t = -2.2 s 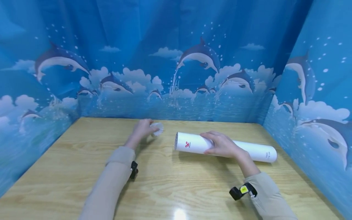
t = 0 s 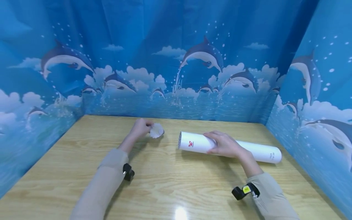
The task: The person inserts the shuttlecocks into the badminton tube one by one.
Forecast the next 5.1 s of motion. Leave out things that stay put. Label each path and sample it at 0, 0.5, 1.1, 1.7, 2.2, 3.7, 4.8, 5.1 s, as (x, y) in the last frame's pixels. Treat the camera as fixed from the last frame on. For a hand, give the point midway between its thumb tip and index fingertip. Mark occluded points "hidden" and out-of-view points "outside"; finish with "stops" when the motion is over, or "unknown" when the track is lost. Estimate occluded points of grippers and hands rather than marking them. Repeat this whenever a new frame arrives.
white shuttlecock: (157, 131) (157, 134) (164, 139) (171, 140) (174, 140) (177, 138) hidden hidden
left hand: (152, 126) (151, 129) (158, 133) (166, 136) (169, 138) (177, 140) stops

